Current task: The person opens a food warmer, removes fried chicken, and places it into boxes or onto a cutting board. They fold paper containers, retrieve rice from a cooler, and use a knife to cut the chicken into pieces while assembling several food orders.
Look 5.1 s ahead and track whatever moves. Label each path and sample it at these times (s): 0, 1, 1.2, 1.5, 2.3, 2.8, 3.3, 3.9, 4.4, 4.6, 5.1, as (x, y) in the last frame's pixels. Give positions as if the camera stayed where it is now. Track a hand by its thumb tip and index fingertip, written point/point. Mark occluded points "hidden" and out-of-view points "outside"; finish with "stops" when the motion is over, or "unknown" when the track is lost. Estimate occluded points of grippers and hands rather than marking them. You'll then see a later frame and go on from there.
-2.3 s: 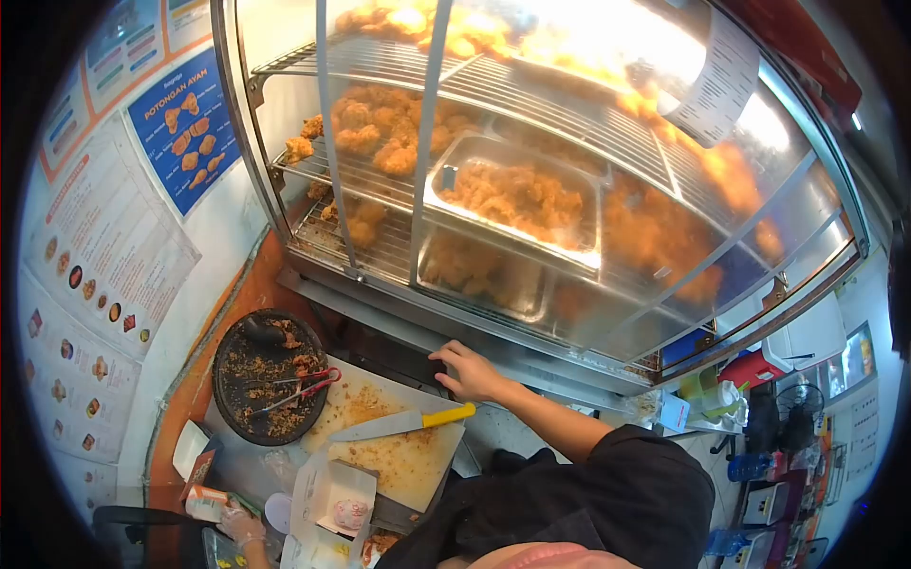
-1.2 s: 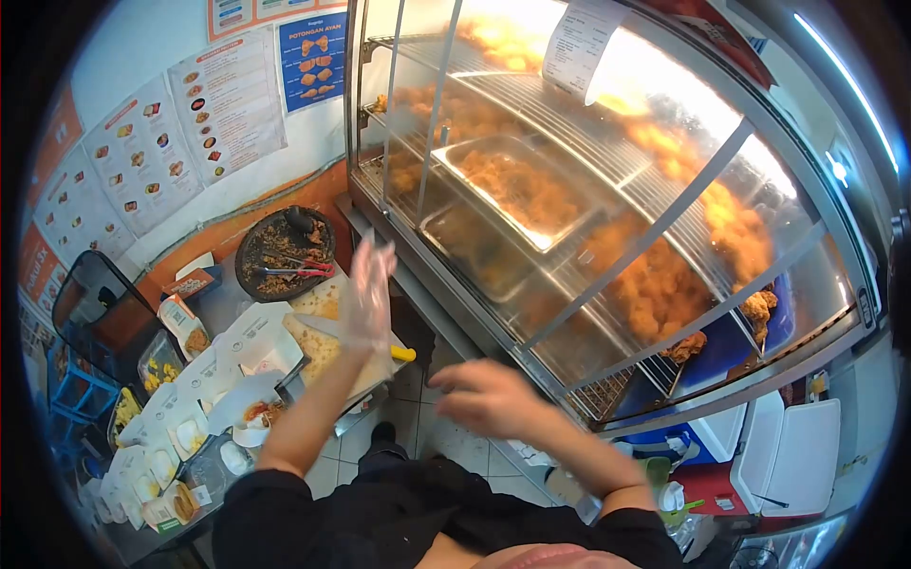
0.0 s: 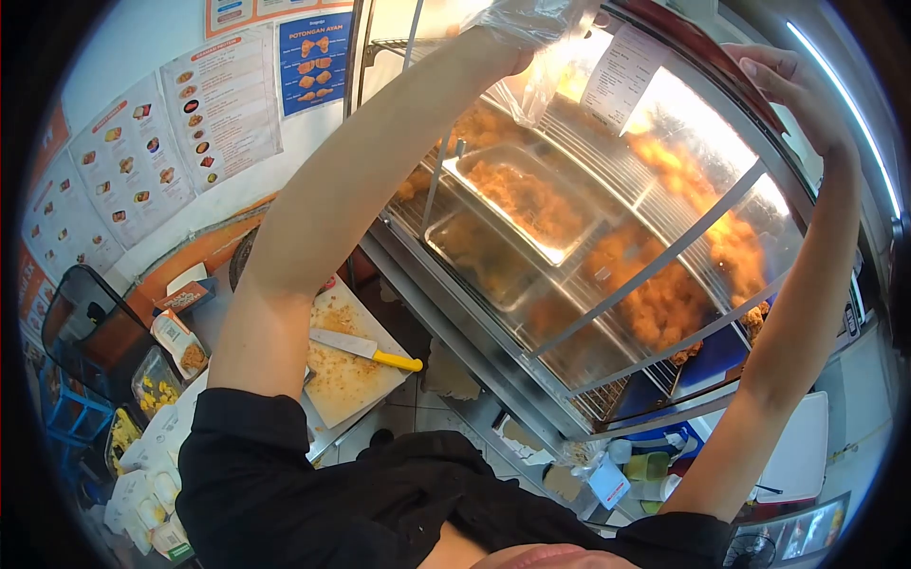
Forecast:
red and green paper meal box: (686, 43) (698, 16) (698, 5) (686, 3) (694, 33) (691, 40) (696, 43) (695, 39) (685, 8) (714, 10) (345, 251)
left hand: outside (588, 5)/outside (596, 13)/outside (605, 12)/outside outside outside outside outside/(637, 4) outside (640, 9)/(619, 9) (394, 334)/(344, 273)
right hand: (742, 67)/(725, 53) (758, 48)/(735, 52) (754, 29)/(732, 24) (732, 35)/(718, 28) (716, 32)/(708, 44) (719, 51)/(704, 47) (725, 53)/(709, 45) (716, 49)/(706, 45) (728, 19)/(720, 9) outside (572, 320)/(686, 212)

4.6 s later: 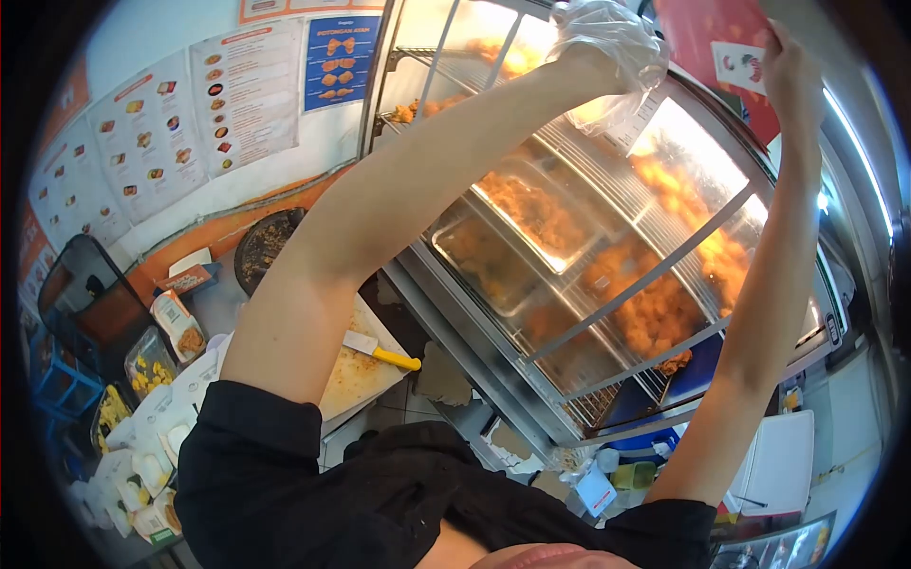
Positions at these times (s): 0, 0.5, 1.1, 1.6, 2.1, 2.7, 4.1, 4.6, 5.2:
red and green paper meal box: (719, 50) (456, 164) (350, 429) (248, 396) (242, 385) (297, 390) (372, 393) (317, 346) (325, 450)
left hand: (655, 47)/(637, 45) (444, 302)/(411, 243) (328, 475)/(309, 449) (256, 448)/(254, 422) (244, 413)/(255, 401) (342, 440)/(347, 429) (340, 438)/(342, 413) (313, 414)/(315, 401) (333, 414)/(337, 415)
right hand: (762, 32)/(763, 21) (595, 292)/(681, 205) (390, 429)/(380, 419) (363, 411)/(355, 392) (328, 466)/(287, 440) (354, 450)/(369, 419) (433, 370)/(425, 354) (377, 444)/(365, 428) (359, 461)/(342, 442)

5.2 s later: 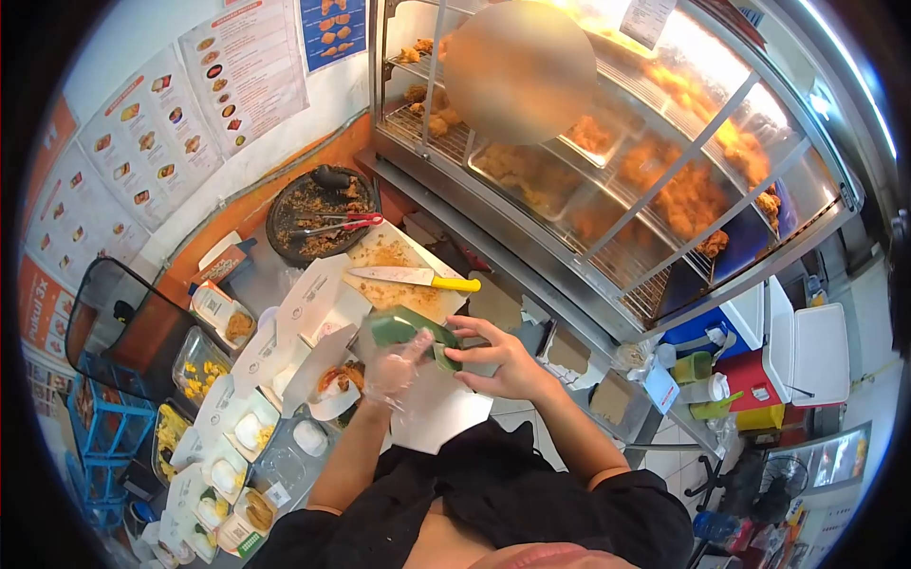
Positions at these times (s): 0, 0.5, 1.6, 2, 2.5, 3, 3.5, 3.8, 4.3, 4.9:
red and green paper meal box: (427, 373) (462, 374) (645, 330) (585, 336) (537, 344) (434, 282) (401, 276) (401, 286) stops
wrapped rice ball: hidden hidden hidden hidden hidden hidden (524, 248) (394, 290) stops
dark fried chicken piece: (238, 326) (238, 326) (238, 326) (238, 326) (238, 326) (238, 326) (238, 326) (238, 326) (241, 320) (239, 301)
left hand: (428, 332)/(428, 336) (479, 409)/(472, 403) (647, 359)/(640, 348) (586, 367)/(572, 361) (540, 371)/(532, 362) (418, 318)/(412, 316) (376, 308)/(373, 302) (301, 267)/(304, 262) (244, 330)/(237, 310) (248, 309)/(235, 297)
right hand: (464, 375)/(447, 355) (489, 390)/(498, 363) (760, 316)/(752, 311) (697, 280)/(702, 266) (687, 289)/(693, 264) (744, 271)/(755, 255) (519, 267)/(509, 231) (403, 294)/(379, 279) (431, 258)/(425, 247) (422, 201)/(419, 201)

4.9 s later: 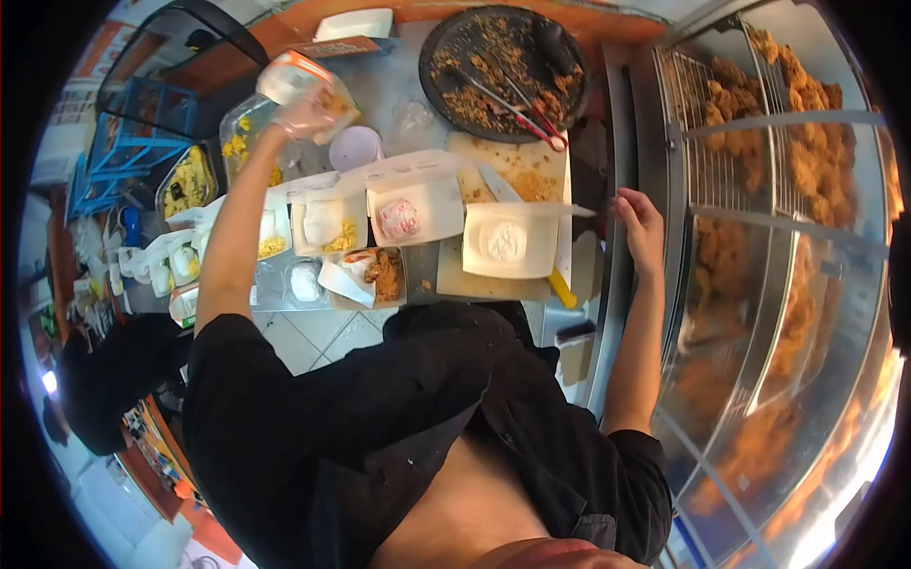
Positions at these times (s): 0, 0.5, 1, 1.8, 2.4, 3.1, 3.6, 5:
dark fried chicken piece: (332, 102) (364, 87) (447, 152) (542, 242) stops
golden fried chicken piece: hidden hidden hidden hidden hidden (825, 123) (524, 22) (487, 56)
small carton with QR code: (305, 91) (304, 105) (304, 119) stops
black stone pestle: (555, 47) (555, 47) (555, 47) (555, 47) (555, 47) (555, 47) (555, 47) (506, 41)
left hand: (334, 120)/(330, 95) (363, 108)/(367, 76) (528, 266)/(546, 249) (728, 130)/(710, 108) (762, 105)/(758, 93) (824, 116)/(817, 123) (541, 20)/(526, 24) (468, 66)/(460, 32)
right hand: (620, 200)/(618, 192) (632, 180)/(626, 171) (606, 226)/(601, 218) (601, 283)/(600, 275) (613, 284)/(612, 277) (728, 337)/(733, 330) (643, 129)/(651, 108) (514, 41)/(523, 29)

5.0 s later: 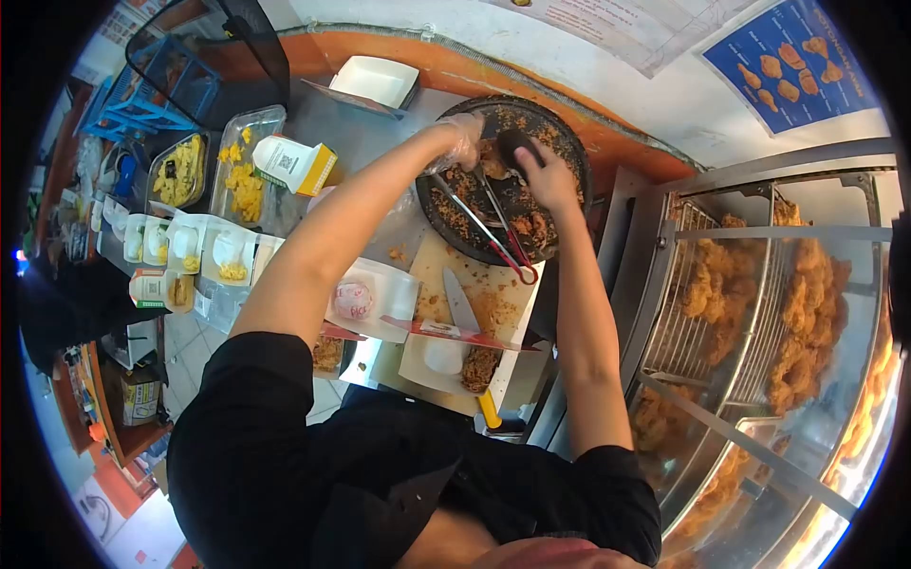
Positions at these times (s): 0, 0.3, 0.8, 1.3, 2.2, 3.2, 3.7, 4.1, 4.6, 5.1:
golden fried chicken piece: (491, 159) (488, 152) (510, 175) (529, 178) (315, 146) (337, 140) (346, 138) (330, 154) stops
small carton with QR code: (295, 164) (295, 164) (295, 164) (295, 164) (300, 165) (338, 133) (344, 118) (340, 115) (329, 130) (324, 135)
black stone pestle: (515, 149) (497, 161) (556, 156) (563, 144) (561, 155) stops
sliding glass warmer door: (669, 532) (669, 532) (669, 532) (669, 532) (669, 532) (669, 532) (668, 543) (662, 554) outside outside
sliding glass warmer door: (748, 461) (748, 461) (748, 461) (748, 461) (748, 461) (748, 461) (748, 461) (748, 461) (748, 461) (766, 433)
left hand: (466, 166)/(473, 123) (456, 151)/(458, 124) (505, 195)/(529, 134) (510, 189)/(533, 167) (324, 159)/(316, 136) (321, 172)/(335, 158) (337, 144)/(330, 130) (316, 148)/(326, 134) (311, 164)/(321, 141) (303, 169)/(310, 151)
right hand: (522, 154)/(538, 140) (500, 177)/(513, 158) (563, 170)/(576, 156) (557, 167)/(558, 139) (535, 272)/(545, 257) unknown

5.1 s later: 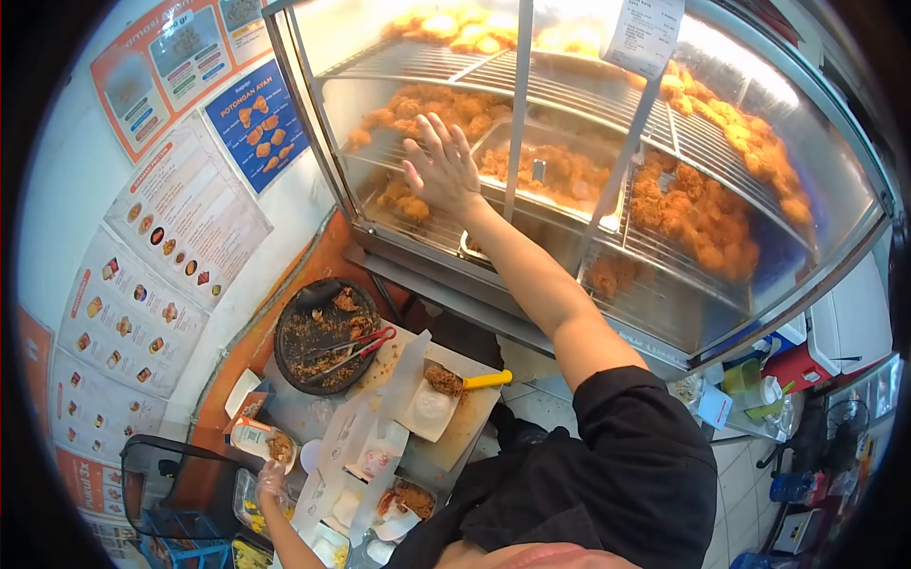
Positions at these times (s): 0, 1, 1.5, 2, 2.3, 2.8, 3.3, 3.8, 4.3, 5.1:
golden fried chicken piece: (280, 447) (280, 447) (280, 447) (280, 447) (280, 447) (280, 447) (280, 447) (280, 447) (254, 430) hidden
small carton with QR code: (263, 442) (264, 443) (264, 443) (264, 443) (264, 443) (264, 443) (264, 443) (264, 443) (240, 425) (405, 395)
white paper receipt: (645, 36) (596, 71) (424, 370) (435, 402) (430, 443) (443, 433) (443, 389) (435, 389) (458, 351) (413, 405)
red sauce sachet: hidden hidden hidden hidden hidden outside (412, 408) (412, 384) (412, 384) hidden
sliding glass warmer door: (448, 149) (419, 203) hidden hidden hidden hidden hidden hidden hidden hidden
left hand: (281, 467)/(274, 461) (279, 453)/(282, 454) (233, 523)/(235, 521) outside (193, 544)/(197, 546) outside (398, 426)/(396, 421) (276, 462)/(276, 470) (259, 460)/(259, 462) (417, 426)/(403, 422)
right hand: (410, 163)/(412, 144) (628, 95)/(653, 73) (415, 355)/(413, 353) (423, 384)/(423, 380) (424, 422)/(429, 417) (453, 419)/(447, 404) (446, 382)/(440, 375) (444, 381)/(436, 374) (464, 339)/(457, 330) (418, 406)/(416, 397)

